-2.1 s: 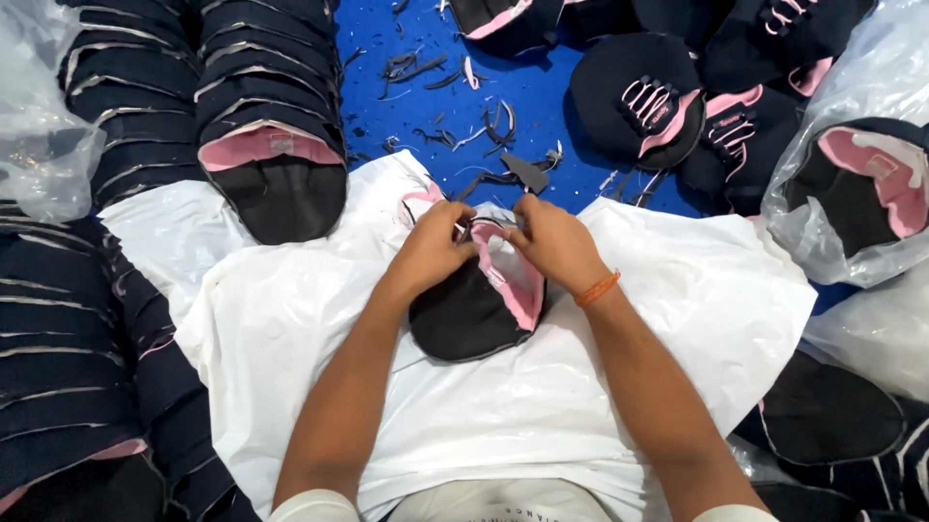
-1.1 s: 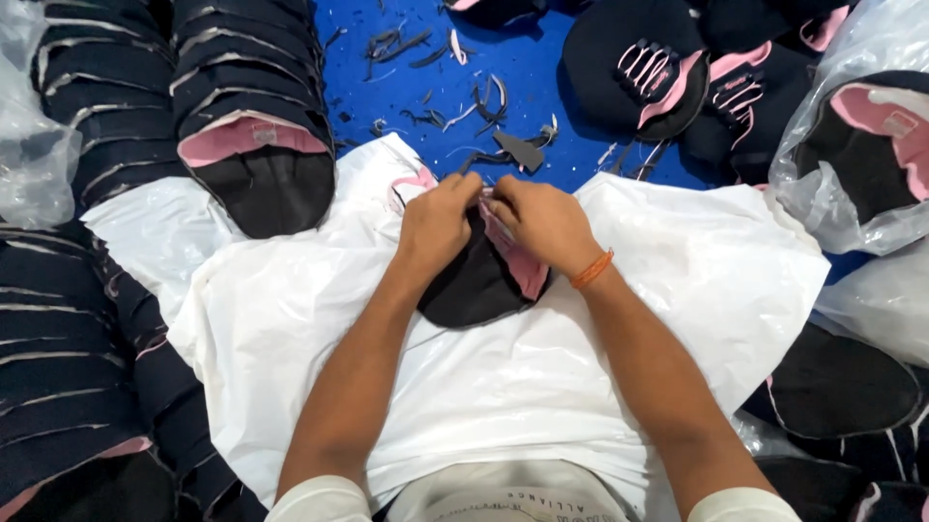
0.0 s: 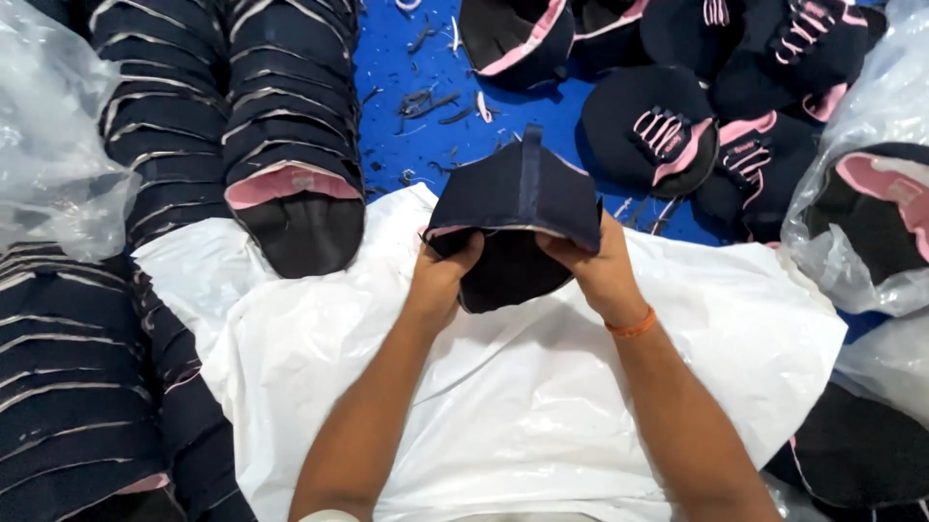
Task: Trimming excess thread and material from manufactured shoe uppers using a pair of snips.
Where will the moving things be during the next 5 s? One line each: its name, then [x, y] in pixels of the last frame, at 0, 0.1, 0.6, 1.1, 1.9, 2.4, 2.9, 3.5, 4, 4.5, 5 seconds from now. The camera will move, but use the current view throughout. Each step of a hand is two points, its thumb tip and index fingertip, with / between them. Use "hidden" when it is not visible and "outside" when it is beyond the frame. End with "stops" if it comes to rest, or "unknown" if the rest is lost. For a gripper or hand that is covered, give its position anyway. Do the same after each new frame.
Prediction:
navy shoe upper with pink lining: [512, 220] [500, 227] [505, 227] [511, 229] [548, 161] [512, 189] [527, 209] [532, 214] [539, 213] stops
left hand: [480, 241]/[476, 219] [488, 237]/[474, 214] [491, 227]/[481, 211] [492, 234]/[486, 216] [483, 239]/[479, 209] [439, 255]/[463, 210] [423, 241]/[455, 199] [456, 258]/[470, 206] stops
right hand: [541, 239]/[547, 209] [530, 250]/[532, 224] [527, 249]/[534, 208] [551, 227]/[552, 204] [571, 210]/[590, 180] [594, 211]/[552, 218] [574, 257]/[580, 212] [575, 261]/[583, 198] [584, 261]/[595, 198] stops

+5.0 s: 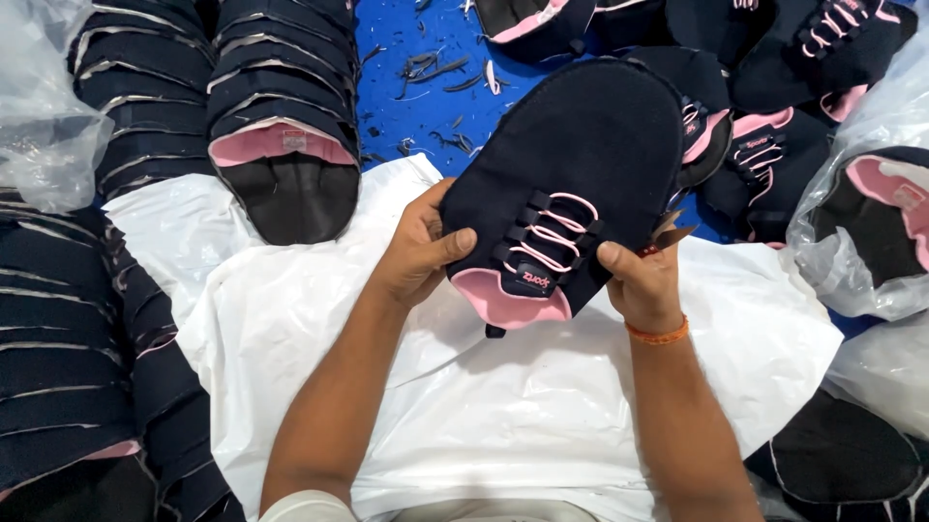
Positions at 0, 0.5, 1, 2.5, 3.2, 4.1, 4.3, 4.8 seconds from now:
metal thread snips with red handle: [662, 238] [678, 221] [643, 222] [656, 191] [637, 167] [624, 184] [636, 176] [680, 179]
navy shoe upper with pink lining: [562, 188] [569, 199] [539, 218] [550, 161] [320, 199] [282, 113] [271, 126] [281, 157]
left hand: [472, 236]/[485, 184] [491, 252]/[484, 225] [476, 250]/[463, 271] [453, 207]/[419, 180] [263, 139]/[265, 117] [359, 131]/[310, 88] [358, 151]/[310, 105] [544, 32]/outside
right hand: [602, 248]/[618, 181] [626, 227]/[643, 177] [592, 250]/[592, 196] [600, 212]/[605, 168] [594, 164]/[588, 164] [597, 169]/[597, 169] [601, 164]/[599, 166] [647, 165]/[644, 166]

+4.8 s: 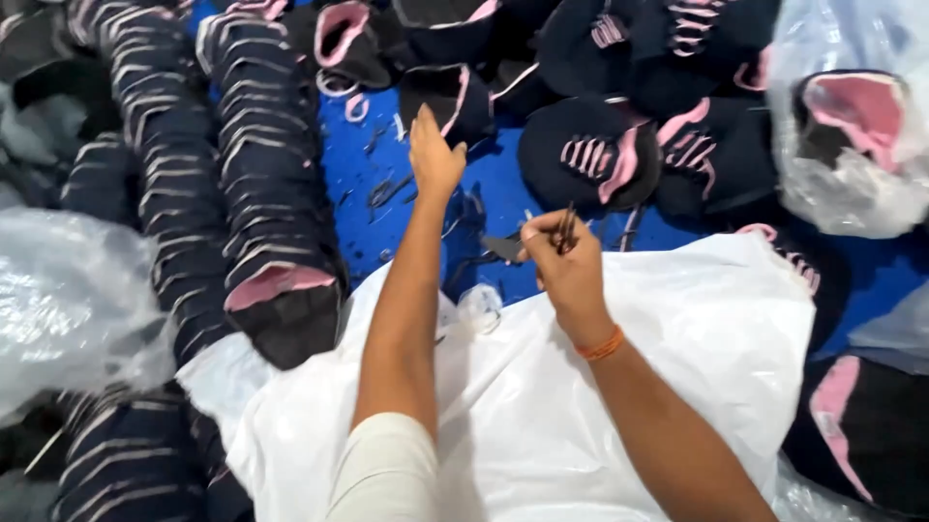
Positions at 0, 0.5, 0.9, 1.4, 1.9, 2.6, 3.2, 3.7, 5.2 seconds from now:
metal thread snips with red handle: [565, 232] [560, 241] [538, 272] [546, 271] [542, 274] [537, 273] [533, 255] [530, 239] [508, 272]
navy shoe upper with pink lining: [447, 104] [468, 226] [452, 284] [462, 295] [454, 300] [445, 299] [447, 262] [384, 335] [420, 374]
left hand: [463, 143]/[423, 107] [485, 331]/[500, 308] [424, 316]/[422, 281] [440, 330]/[438, 293] [453, 355]/[444, 294] [450, 346]/[438, 293] [490, 363]/[468, 328] [291, 362]/[319, 344] [319, 390]/[374, 359]
right hand: [530, 230]/[531, 231] [517, 251]/[527, 235] [509, 286]/[510, 280] [517, 295]/[515, 281] [514, 296]/[511, 281] [507, 295]/[504, 279] [518, 254]/[528, 255] [502, 239]/[496, 235] [489, 308]/[473, 288]

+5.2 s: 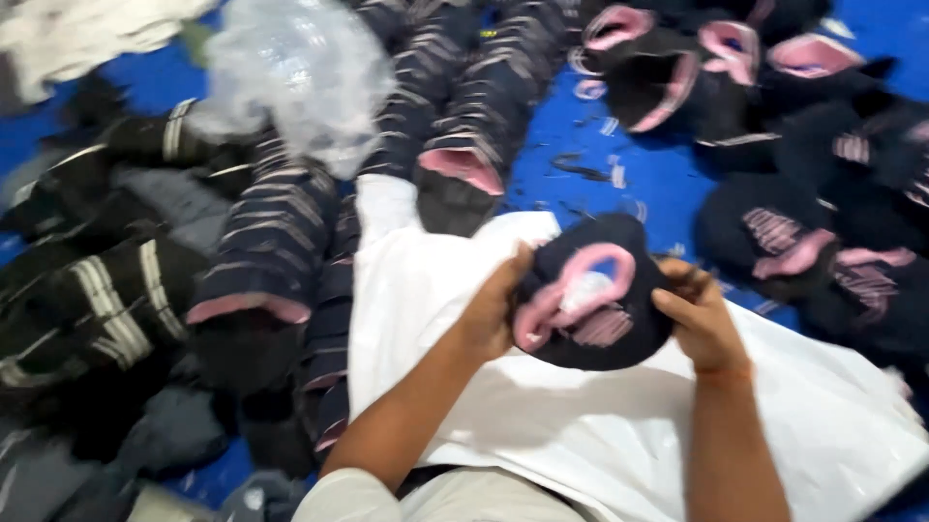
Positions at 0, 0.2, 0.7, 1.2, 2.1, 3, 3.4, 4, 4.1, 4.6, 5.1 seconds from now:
metal thread snips with red handle: [697, 278] [685, 256] [696, 243] [683, 286] [858, 327] [735, 293] [746, 292] [750, 290] [769, 290] stops
navy shoe upper with pink lining: [592, 294] [535, 291] [258, 368] [251, 338] hidden [312, 331] stops
navy shoe upper with pink lining: [764, 232] [764, 232] [764, 232] [764, 232] [802, 271] [645, 261] [654, 259] [653, 267] [669, 274] [671, 251] [662, 250]
left hand: [522, 248]/[566, 259] [526, 304]/[543, 299] [277, 327]/[238, 337] [279, 284]/[261, 291] [778, 288]/[747, 272] [617, 302]/[631, 274] [621, 305]/[632, 278] [632, 293]/[629, 259] [633, 282]/[607, 234] [630, 302]/[627, 293] [574, 241]/[582, 247]
right hand: [657, 296]/[651, 273] [650, 263]/[645, 261] [658, 241]/[658, 252] [656, 273]/[652, 277] [841, 293]/[824, 294] [682, 298]/[685, 265] [691, 298]/[695, 265] [703, 289]/[703, 267] [717, 283]/[719, 269] [725, 280]/[737, 259] [727, 282]/[727, 266]

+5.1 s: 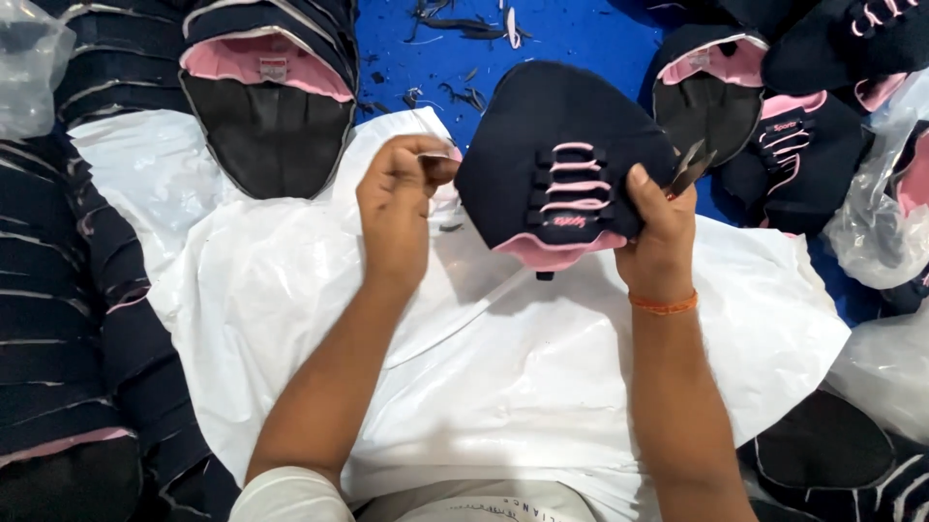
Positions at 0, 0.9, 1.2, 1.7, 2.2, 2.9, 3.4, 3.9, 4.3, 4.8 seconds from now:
metal thread snips with red handle: [687, 171] [645, 186] [614, 183] [640, 186] [625, 183] [641, 174] [639, 174] [646, 169] [630, 157] [558, 184]
navy shoe upper with pink lining: [563, 165] [523, 168] [507, 172] [552, 183] [531, 203] [533, 194] [530, 193] [536, 177] [536, 180] [430, 187]
left hand: [430, 155]/[442, 158] [503, 233]/[501, 202] [504, 246]/[498, 246] [486, 242]/[500, 249] [510, 219]/[507, 167] [414, 145]/[420, 121] [446, 172]/[437, 177] [407, 148]/[411, 162] [421, 177]/[414, 181] [427, 161]/[423, 167]
right hand: [636, 172]/[631, 140] [582, 190]/[604, 164] [616, 184]/[576, 165] [585, 190]/[588, 156] [581, 192]/[576, 167] [596, 185]/[590, 157] [600, 179]/[592, 155] [604, 173]/[594, 146] [598, 169]/[592, 163] [578, 189]/[572, 179]

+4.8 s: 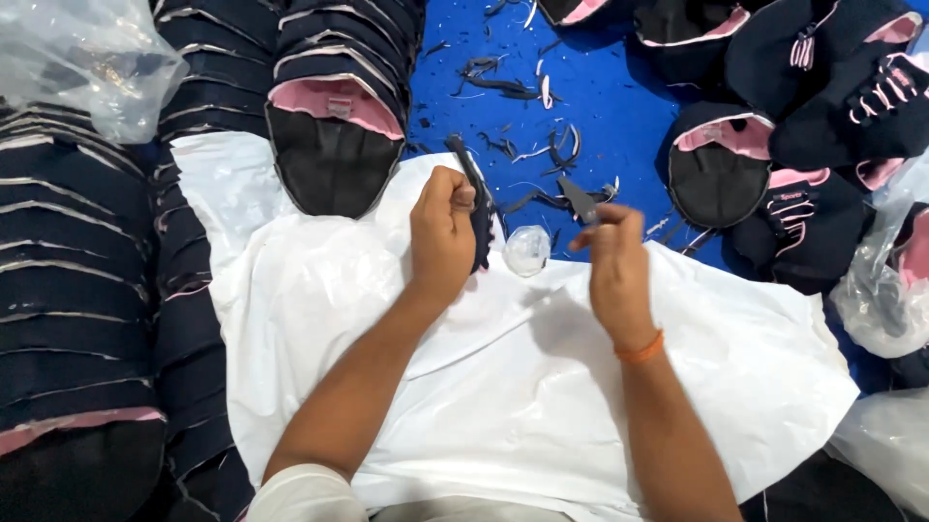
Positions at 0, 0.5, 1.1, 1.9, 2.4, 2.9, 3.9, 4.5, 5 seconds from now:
metal thread snips with red handle: [583, 220] [514, 240] [617, 210] [650, 240] [649, 244] hidden hidden [609, 151] [607, 152]
navy shoe upper with pink lining: [473, 210] [510, 237] [503, 223] [547, 224] [548, 224] [551, 240] [56, 490] [57, 428] [39, 511]
left hand: [465, 190]/[461, 195] [488, 207]/[490, 212] [429, 170]/[415, 180] [503, 235]/[493, 170] [441, 183]/[461, 197] [515, 211]/[516, 170] [43, 408]/[13, 413] [41, 336]/[49, 336] [174, 392]/[79, 424]
right hand: [601, 226]/[596, 217] [511, 255]/[528, 233] [592, 205]/[606, 201] [598, 255]/[600, 230] [595, 259]/[598, 230] [588, 260]/[604, 206] [588, 145]/[585, 155] [576, 150]/[578, 162] [577, 148]/[581, 150]

